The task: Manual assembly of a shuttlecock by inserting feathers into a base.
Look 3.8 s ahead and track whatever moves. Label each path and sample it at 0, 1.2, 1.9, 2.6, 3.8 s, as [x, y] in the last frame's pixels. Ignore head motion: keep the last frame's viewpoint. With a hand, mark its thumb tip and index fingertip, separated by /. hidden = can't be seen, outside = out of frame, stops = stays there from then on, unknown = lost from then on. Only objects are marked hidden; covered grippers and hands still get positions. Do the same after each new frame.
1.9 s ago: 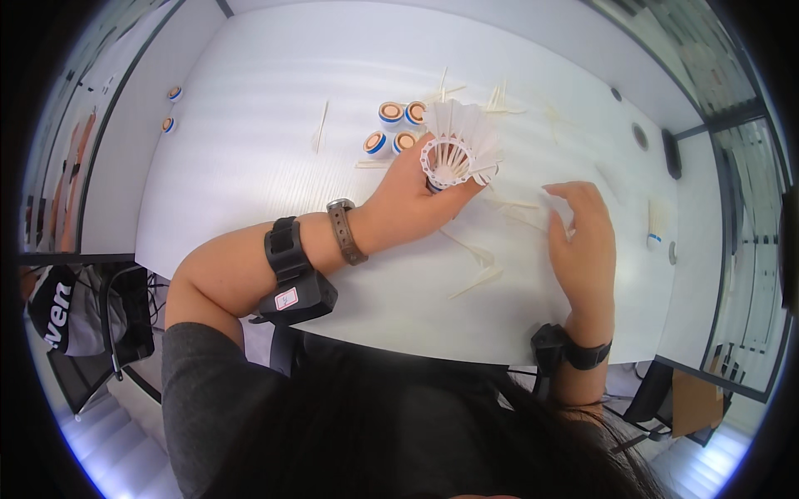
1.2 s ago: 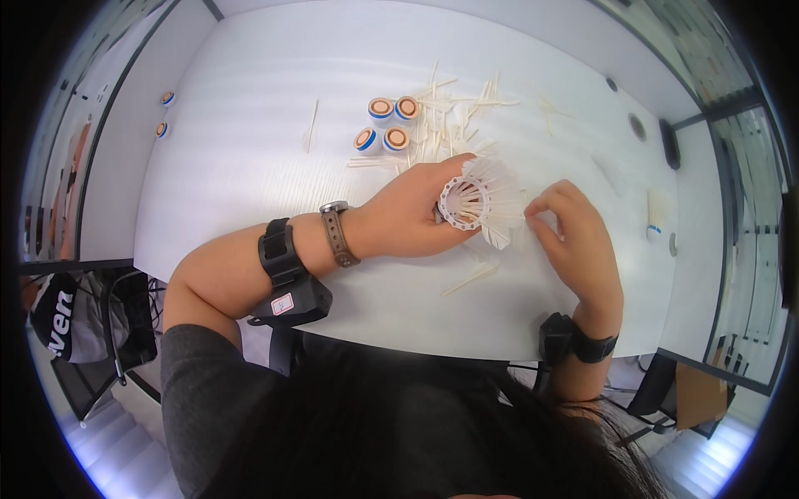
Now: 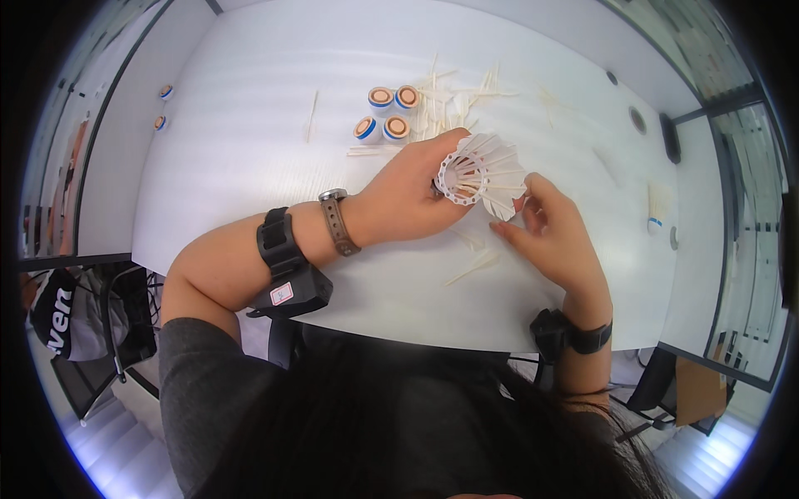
partly assembled white shuttlecock: [477, 176] [466, 193] [474, 174] [480, 159] [481, 160]
white feather: [517, 222] [522, 186] [548, 178] [553, 185] [548, 187]
left hand: [476, 192]/[474, 170] [478, 220]/[478, 197] [490, 220]/[488, 173] [482, 202]/[487, 141] [487, 202]/[487, 153]
right hand: [504, 228]/[518, 212] [533, 179]/[531, 173] [532, 180]/[526, 174] [544, 186]/[545, 175] [537, 187]/[532, 181]

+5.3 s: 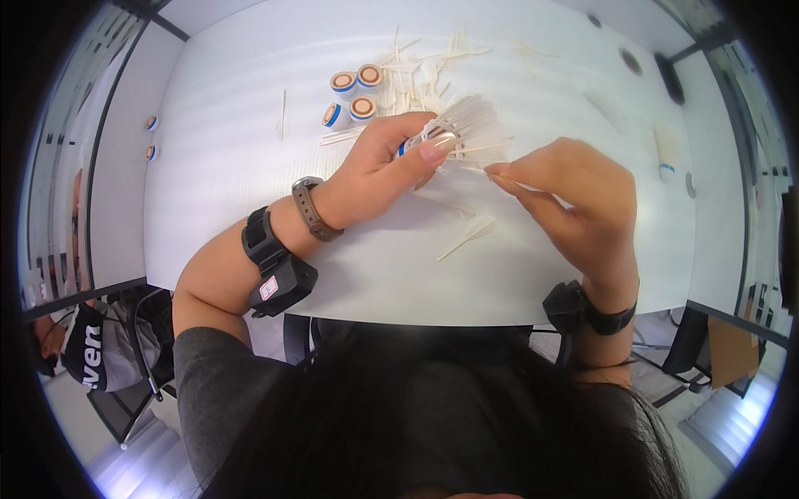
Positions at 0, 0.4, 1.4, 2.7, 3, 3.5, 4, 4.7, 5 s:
partly assembled white shuttlecock: [454, 136] [458, 148] [459, 148] [464, 151] [467, 153] [465, 153] [464, 148] [465, 140] [467, 140]
white feather: [497, 176] [491, 186] [493, 186] [523, 175] [519, 181] [527, 175] [532, 163] [521, 147] [522, 143]
left hand: [444, 143]/[436, 169] [453, 145]/[438, 179] [448, 153]/[447, 171] [478, 189]/[467, 155] [466, 188]/[469, 149] [466, 179]/[457, 149] [473, 203]/[462, 127] [473, 192]/[462, 131] [480, 197]/[466, 131]
right hand: [514, 185]/[504, 169] [512, 197]/[501, 185] [512, 196]/[500, 178] [526, 179]/[528, 168] [526, 185]/[526, 172] [519, 178]/[523, 173] [523, 165]/[527, 165] [509, 150]/[512, 157] [514, 144]/[516, 159]

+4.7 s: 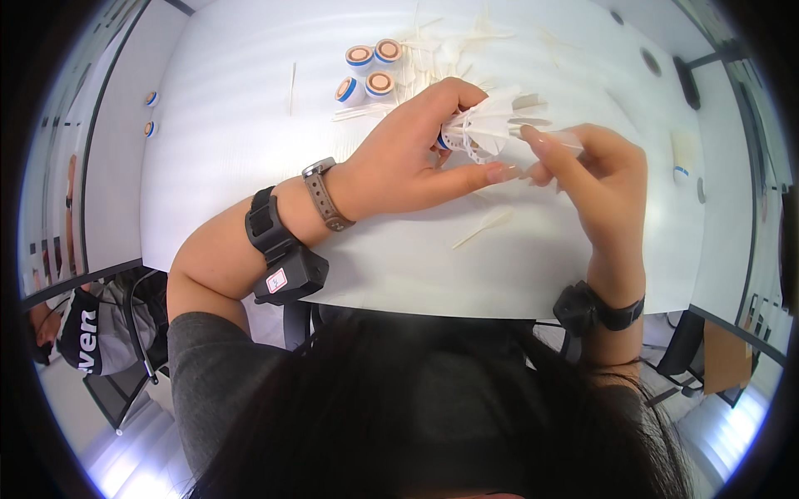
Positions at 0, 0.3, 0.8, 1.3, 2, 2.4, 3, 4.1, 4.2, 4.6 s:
white feather: [544, 137] [546, 133] [531, 139] [517, 141] [519, 142] [516, 143] [510, 144] [514, 141] [519, 136] [522, 141]
left hand: [490, 181]/[482, 116] [499, 186]/[486, 117] [500, 186]/[489, 121] [486, 176]/[485, 119] [481, 174]/[488, 119] [478, 169]/[488, 118] [476, 171]/[480, 118] [488, 166]/[484, 114] [490, 169]/[486, 116] [497, 196]/[491, 118]
right hand: [533, 140]/[533, 147] [539, 134]/[539, 150] [542, 134]/[543, 157] [528, 141]/[531, 155] [533, 143]/[537, 155] [533, 146]/[536, 151] [524, 148]/[527, 155] [539, 139]/[549, 157] [561, 128]/[562, 150] [547, 154]/[543, 146]

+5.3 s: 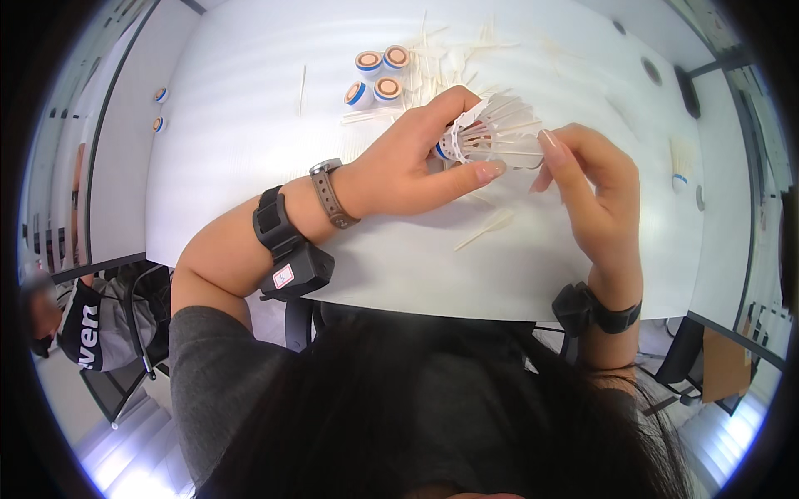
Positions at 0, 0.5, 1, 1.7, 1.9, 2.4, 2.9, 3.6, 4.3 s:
partly assembled white shuttlecock: [487, 135] [484, 139] [485, 150] [487, 157] [488, 156] [492, 152] [494, 151] [498, 144] [497, 132]
left hand: [489, 175]/[488, 122] [490, 187]/[493, 140] [494, 202]/[489, 150] [496, 202]/[488, 151] [492, 195]/[491, 147] [494, 189]/[488, 145] [490, 183]/[488, 143] [504, 183]/[494, 142] [496, 172]/[495, 119]
right hand: [544, 148]/[534, 155] [538, 150]/[538, 156] [541, 155]/[552, 158] [544, 155]/[548, 159] [545, 153]/[545, 153] [559, 138]/[547, 153] [529, 154]/[529, 154] [557, 140]/[540, 155] [574, 129]/[551, 153]

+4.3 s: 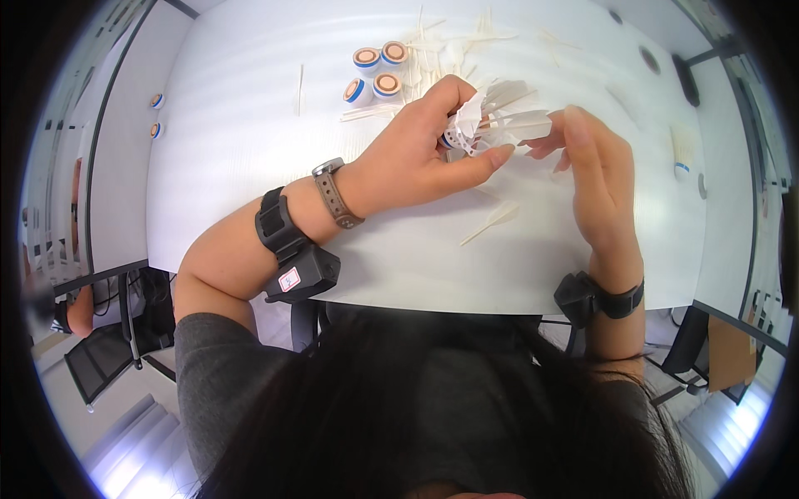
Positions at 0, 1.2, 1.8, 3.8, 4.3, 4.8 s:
partly assembled white shuttlecock: [491, 120] [491, 121] [487, 120] [398, 53] stops
left hand: [491, 160]/[489, 108] [492, 158]/[486, 116] [492, 164]/[485, 112] [434, 66]/[427, 34] [427, 64]/[436, 42] [437, 66]/[447, 46]
right hand: [566, 112]/[546, 138] [555, 108]/[539, 133] [548, 111]/[536, 134] [467, 196]/[464, 152] [504, 154]/[504, 142] [482, 156]/[485, 106]

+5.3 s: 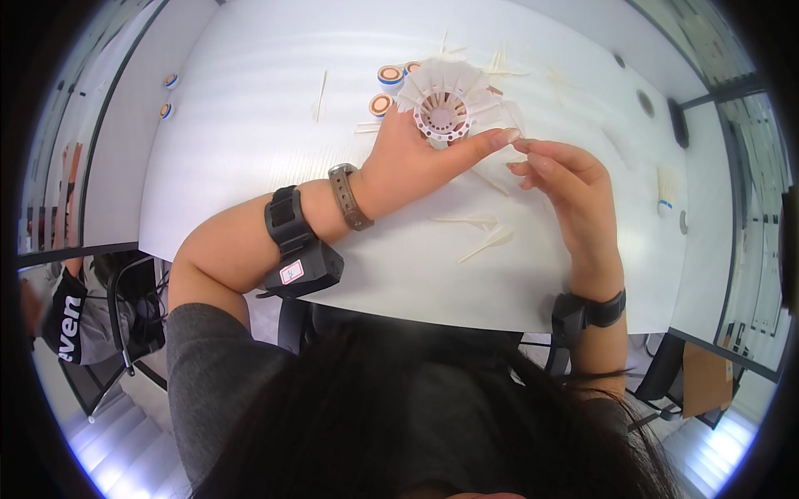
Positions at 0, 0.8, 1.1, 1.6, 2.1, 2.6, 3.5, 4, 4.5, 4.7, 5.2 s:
partly assembled white shuttlecock: [444, 105] [475, 150] [462, 99] [491, 136] [489, 144] [488, 147] [497, 161] [492, 152] [492, 146] stops
white feather: hidden [514, 189] [538, 160] [553, 172] [544, 174] [554, 164] [541, 172] [531, 154] stops
left hand: [503, 144]/[490, 106] [494, 170]/[489, 140] [489, 149]/[478, 89] [501, 169]/[493, 119] [488, 169]/[493, 121] [490, 172]/[497, 126] [490, 187]/[503, 141] [491, 186]/[501, 137] [490, 185]/[498, 133] [502, 186]/[497, 139] [502, 182]/[499, 134]
right hand: [542, 159]/[526, 145] [508, 184]/[517, 181] [527, 164]/[531, 164] [532, 173]/[537, 158] [531, 173]/[537, 159] [540, 163]/[543, 159] [518, 170]/[527, 179] [545, 157]/[544, 167] stops

